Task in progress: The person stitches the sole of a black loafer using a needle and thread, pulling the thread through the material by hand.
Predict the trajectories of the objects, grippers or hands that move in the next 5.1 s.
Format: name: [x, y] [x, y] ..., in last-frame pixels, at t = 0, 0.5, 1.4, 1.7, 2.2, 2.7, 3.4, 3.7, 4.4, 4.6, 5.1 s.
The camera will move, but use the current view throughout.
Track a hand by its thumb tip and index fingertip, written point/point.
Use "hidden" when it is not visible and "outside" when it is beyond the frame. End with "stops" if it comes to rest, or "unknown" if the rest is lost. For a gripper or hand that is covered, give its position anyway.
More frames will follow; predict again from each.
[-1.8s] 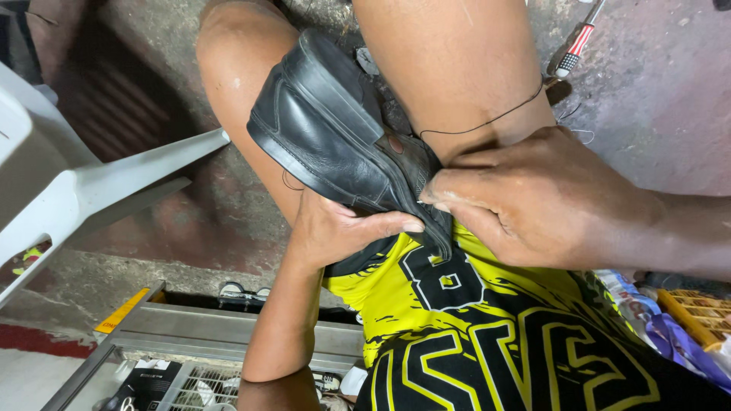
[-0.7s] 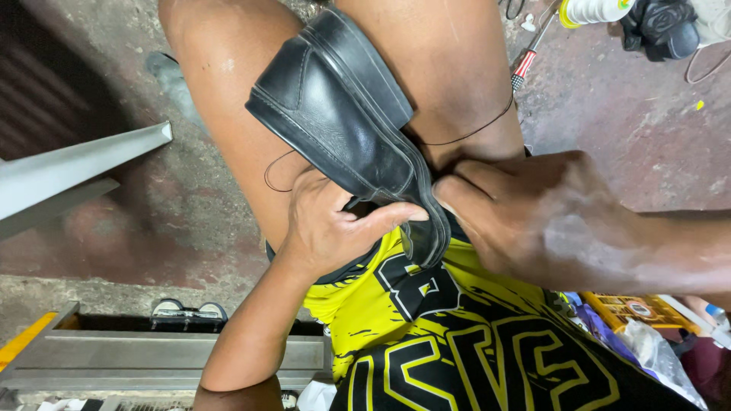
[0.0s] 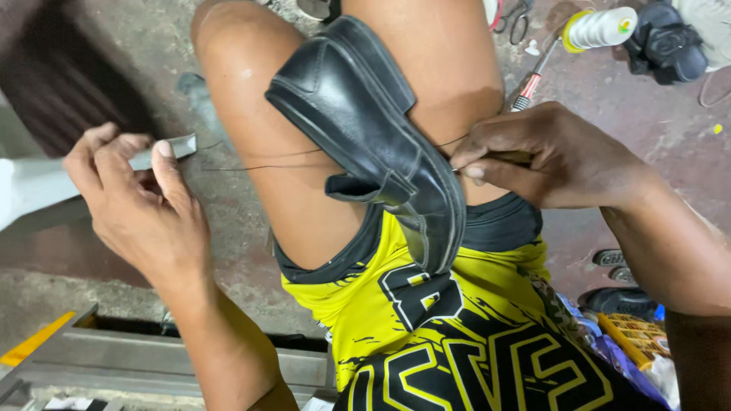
black leather loafer: [377, 143] [388, 144] [375, 137] [377, 138] [380, 142] [379, 147] [413, 131] [395, 123] [356, 160] [356, 160] [364, 144]
stitching awl with hooked needle: [497, 160] [511, 152] hidden hidden hidden [494, 167] [540, 167] [542, 166] [454, 215] [489, 224] [450, 220]
black stitching thread: [274, 162] [292, 141] [480, 126] [480, 126] [487, 127] [472, 147] [472, 173] [483, 118] [414, 228] [445, 215] [437, 222]
left hand: [168, 142]/[167, 145] [320, 190]/[312, 181] [383, 179]/[392, 168] [388, 185]/[397, 169] [390, 189]/[399, 172] [389, 197]/[396, 179] [429, 199]/[386, 168] [509, 180]/[511, 156] [363, 235]/[354, 204] [376, 232]/[379, 197] [466, 264]/[474, 149]
right hand: [474, 176]/[460, 165] [489, 171]/[478, 160] [482, 183]/[468, 175] [478, 191]/[468, 176] [476, 199]/[474, 177] [474, 189]/[524, 166] [509, 185]/[558, 169] [506, 193]/[550, 171] [442, 225]/[447, 213] [478, 246]/[479, 246] [441, 228]/[450, 215]

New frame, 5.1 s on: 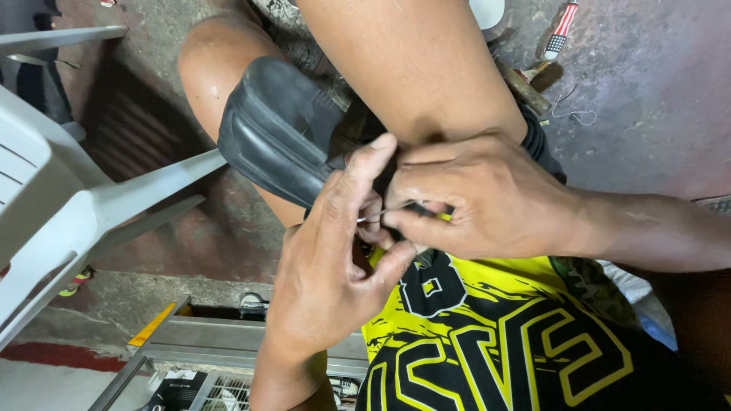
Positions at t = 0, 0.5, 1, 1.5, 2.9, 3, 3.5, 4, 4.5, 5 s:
black leather loafer: [303, 148] [318, 152] [327, 145] [333, 138] [353, 145] [367, 142] [348, 154] [383, 148] [354, 156] [318, 163]
stitching awl with hooked needle: [413, 207] [438, 192] [465, 175] [454, 172] [497, 155] [493, 156] [487, 162] [508, 159] [477, 168] [443, 177]
black stitching thread: [380, 213] [435, 100] [431, 98] [442, 96] [425, 104] [416, 106] [443, 102] [361, 141] [443, 103] [395, 105]
left hand: [419, 251]/[382, 140] [430, 230]/[370, 100] [330, 208]/[331, 186] [326, 185]/[315, 179] [334, 193]/[332, 193] [303, 185]/[296, 204] [369, 199]/[365, 191] [204, 206]/[222, 215] [357, 206]/[352, 202] [259, 195]/[276, 203]
right hand: [403, 216]/[414, 201] [509, 154]/[497, 118] [456, 191]/[421, 151] [411, 224]/[402, 141] [460, 195]/[448, 134] [457, 196]/[445, 135] [445, 198]/[434, 141] [466, 194]/[459, 139] [453, 200]/[445, 145] [402, 222]/[393, 158]

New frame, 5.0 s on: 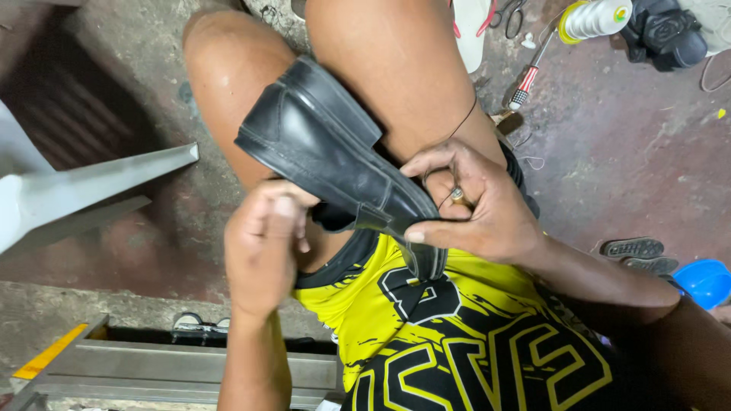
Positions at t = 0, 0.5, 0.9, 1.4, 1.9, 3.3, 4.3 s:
black leather loafer: [343, 169] [347, 162] [342, 164] [337, 167] [356, 167] [352, 166] outside
stitching awl with hooked needle: [458, 195] [448, 197] [447, 189] [446, 193] [491, 193] [429, 114] [430, 258]
black stitching thread: [463, 120] [279, 180] [265, 191] [469, 129] [469, 129] [469, 129] hidden
left hand: [281, 194]/[295, 204] [280, 205]/[227, 229] [198, 183]/[193, 199] [334, 209]/[339, 191] [364, 205]/[363, 191] [373, 206]/[375, 189] outside
right hand: [413, 235]/[411, 173] [408, 234]/[408, 174] [411, 232]/[406, 170] [410, 233]/[405, 171] [463, 238]/[453, 132] [395, 118]/[418, 144] [404, 248]/[397, 254]

